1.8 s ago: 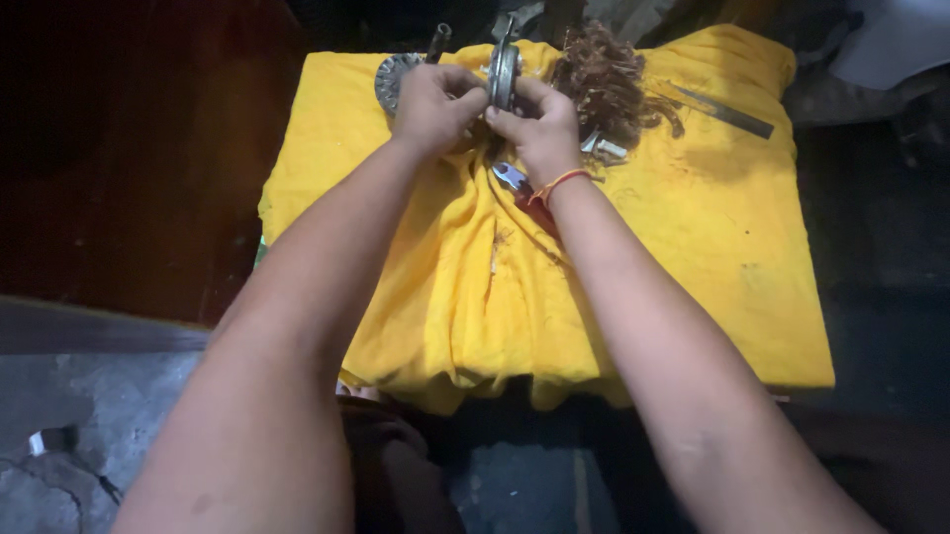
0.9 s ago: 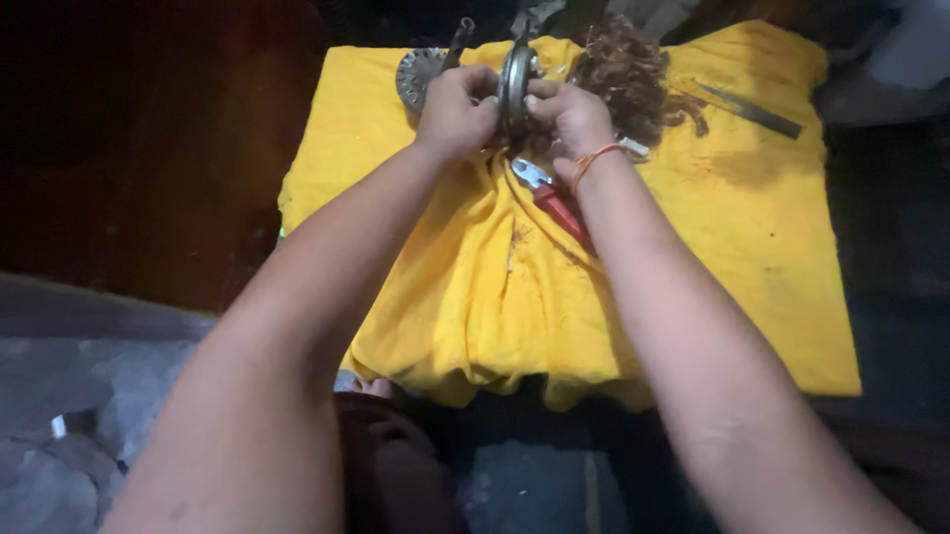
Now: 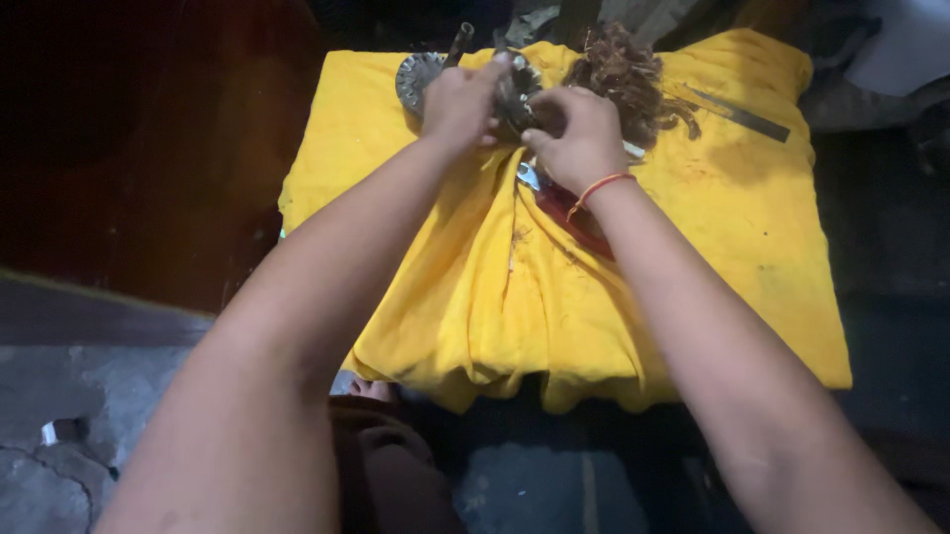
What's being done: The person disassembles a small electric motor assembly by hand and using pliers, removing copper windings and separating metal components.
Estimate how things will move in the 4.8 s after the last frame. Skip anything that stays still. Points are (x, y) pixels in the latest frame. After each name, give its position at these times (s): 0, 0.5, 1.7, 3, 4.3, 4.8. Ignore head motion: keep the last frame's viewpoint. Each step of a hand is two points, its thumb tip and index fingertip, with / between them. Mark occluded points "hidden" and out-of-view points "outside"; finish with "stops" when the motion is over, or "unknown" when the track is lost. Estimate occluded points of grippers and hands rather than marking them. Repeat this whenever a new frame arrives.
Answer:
ring-shaped metal motor stator: (515, 95) (519, 89) (517, 111) (512, 114) (505, 121) (518, 115)
red-handled pliers: (551, 197) (548, 202) (574, 144) (569, 151) (598, 74) (572, 140)
left hand: (504, 64)/(494, 98) (513, 79)/(479, 70) (496, 143)/(512, 105) (496, 169)/(501, 129) (495, 169)/(506, 140) (505, 166)/(522, 114)
right hand: (525, 143)/(533, 107) (556, 235)/(554, 164) (600, 182)/(593, 158) (599, 211)/(603, 182) (622, 124)/(601, 81) (599, 209)/(606, 163)

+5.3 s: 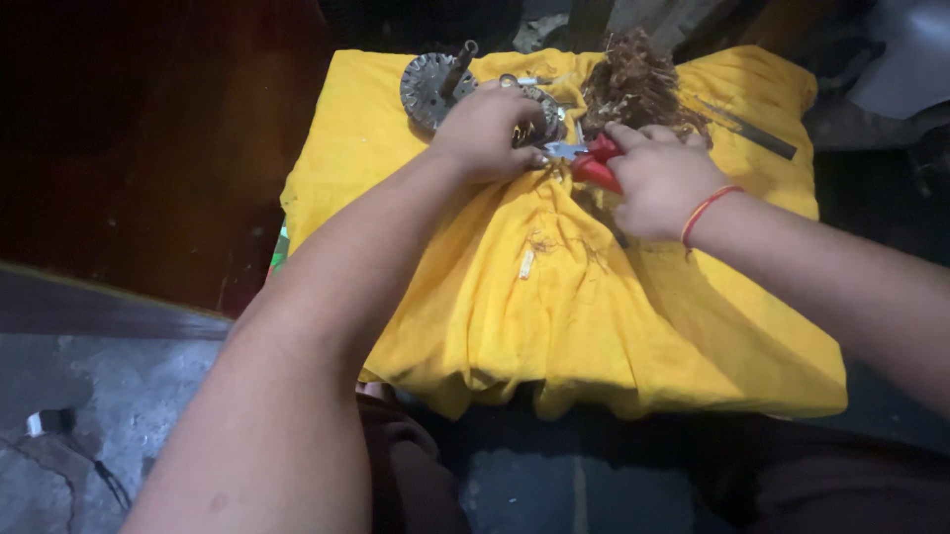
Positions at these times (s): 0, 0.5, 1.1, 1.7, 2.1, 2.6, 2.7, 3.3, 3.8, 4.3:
red-handled pliers: (589, 159) (584, 152) (576, 148) (575, 149) (587, 129) (583, 151) (586, 145) (579, 144) stops
left hand: (535, 163)/(535, 129) (521, 141)/(527, 128) (524, 144)/(536, 126) (524, 143)/(536, 101) (528, 139)/(540, 115) (530, 141)/(538, 119) (531, 140)/(536, 120) (531, 139)/(536, 120) (530, 138)/(536, 116) (526, 134)/(531, 106)
right hand: (625, 214)/(616, 176) (609, 214)/(611, 172) (593, 216)/(601, 167) (584, 200)/(571, 177) (608, 181)/(605, 175) (602, 226)/(607, 178) (604, 217)/(609, 167) (597, 206)/(606, 175) (592, 225)/(600, 176) (584, 202)/(560, 182)

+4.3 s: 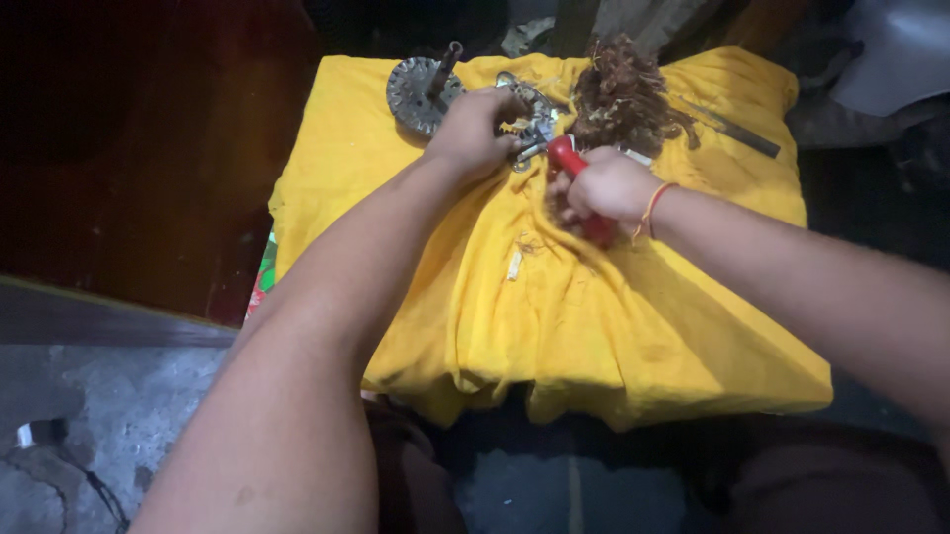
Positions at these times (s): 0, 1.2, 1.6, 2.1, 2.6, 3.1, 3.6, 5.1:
red-handled pliers: (566, 157) (564, 159) (560, 159) (572, 168) (563, 160) (588, 109) (580, 169) (575, 164)
left hand: (515, 143)/(519, 115) (519, 163)/(524, 130) (519, 160)/(524, 113) (528, 160)/(529, 115) (524, 167)/(530, 139) (523, 161)/(525, 129) (517, 168)/(533, 134) (512, 157)/(526, 136)
right hand: (573, 208)/(549, 188) (580, 227)/(583, 183) (572, 216)/(587, 186) (592, 229)/(570, 199) (570, 230)/(559, 203) (596, 178)/(601, 155) (603, 213)/(607, 175) (584, 224)/(557, 185)

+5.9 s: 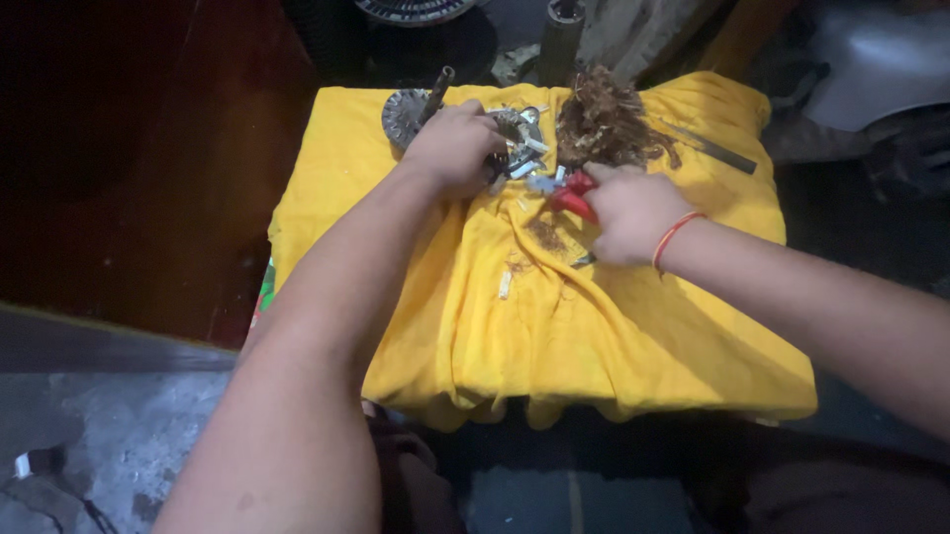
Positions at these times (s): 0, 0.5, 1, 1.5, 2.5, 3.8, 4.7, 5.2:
red-handled pliers: (570, 191) (550, 179) (536, 179) (520, 157) (547, 172) (567, 178) (552, 178) (546, 180)
left hand: (486, 176)/(499, 158) (498, 184)/(511, 153) (497, 183)/(507, 161) (500, 175)/(493, 157) (505, 179)/(503, 152) (508, 183)/(509, 146) (505, 182)/(509, 155) (501, 178)/(510, 143)
right hand: (603, 241)/(601, 216) (565, 242)/(569, 196) (542, 221)/(547, 195) (554, 215)/(529, 196) (569, 221)/(561, 182) (589, 235)/(593, 206) (571, 244)/(575, 201) (564, 223)/(571, 203)

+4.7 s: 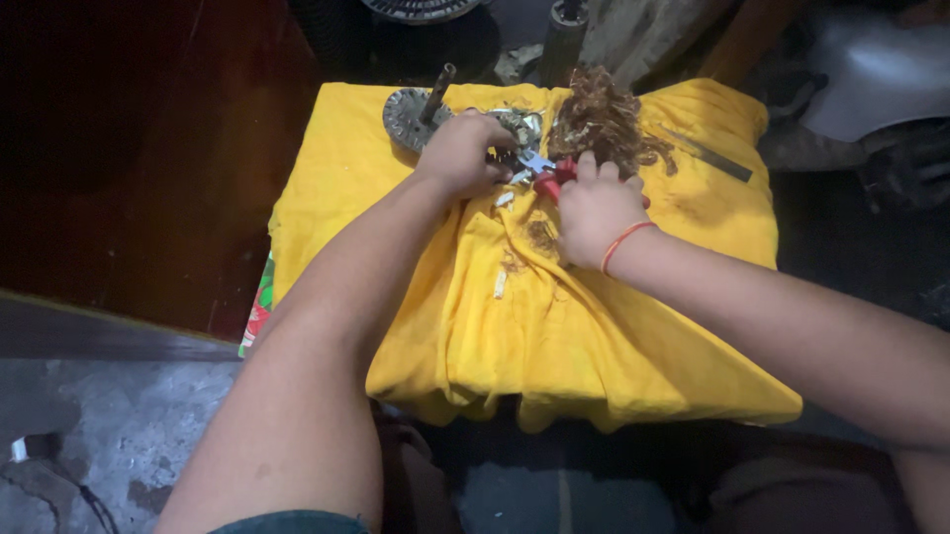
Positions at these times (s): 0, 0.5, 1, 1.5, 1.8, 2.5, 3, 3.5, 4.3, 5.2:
red-handled pliers: (554, 177) (548, 179) (563, 165) (572, 167) (570, 179) (565, 189) (563, 168) (548, 166) (555, 180) (553, 161)
left hand: (506, 180)/(511, 152) (503, 176)/(513, 141) (506, 174)/(505, 130) (499, 173)/(510, 148) (485, 171)/(505, 150) (488, 195)/(515, 174) (502, 191)/(502, 162) (493, 179)/(493, 163) (495, 176)/(504, 149) (503, 172)/(506, 145)
right hand: (570, 243)/(576, 200) (564, 222)/(572, 202) (578, 218)/(572, 197) (591, 204)/(572, 183) (594, 217)/(576, 194) (598, 227)/(573, 205) (580, 216)/(579, 189) (567, 210)/(569, 192) (560, 214)/(553, 214) (575, 189)/(557, 166)

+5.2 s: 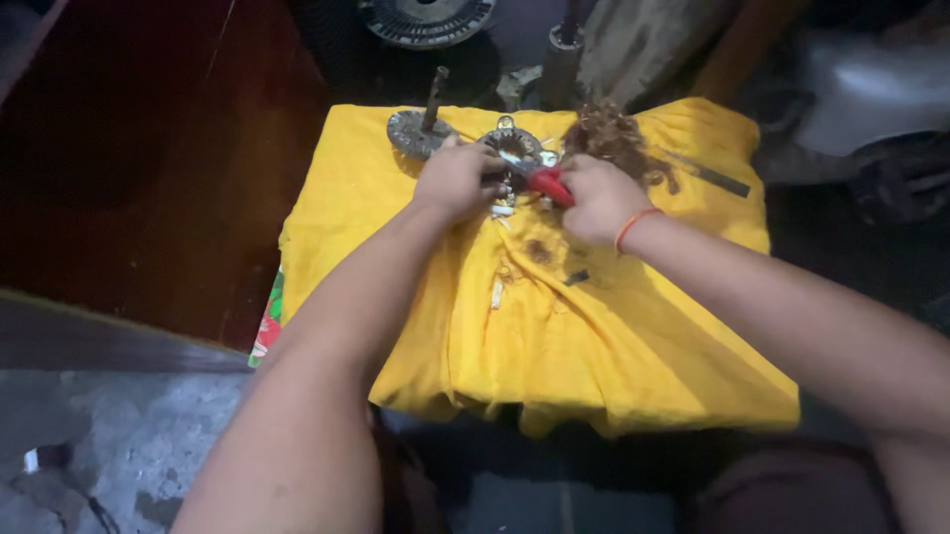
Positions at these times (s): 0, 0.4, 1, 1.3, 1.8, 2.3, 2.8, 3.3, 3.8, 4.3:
red-handled pliers: (548, 182) (551, 200) (551, 196) (543, 185) (567, 212) (558, 189) (544, 196) (544, 191) (552, 190) (561, 190)
right hand: (569, 209)/(552, 187) (570, 255)/(572, 227) (571, 228)/(558, 211) (566, 240)/(531, 203) (578, 237)/(556, 228) (578, 253)/(580, 214) (554, 251)/(566, 210) (559, 220)/(570, 194) (562, 243)/(547, 213) (569, 230)/(543, 208)

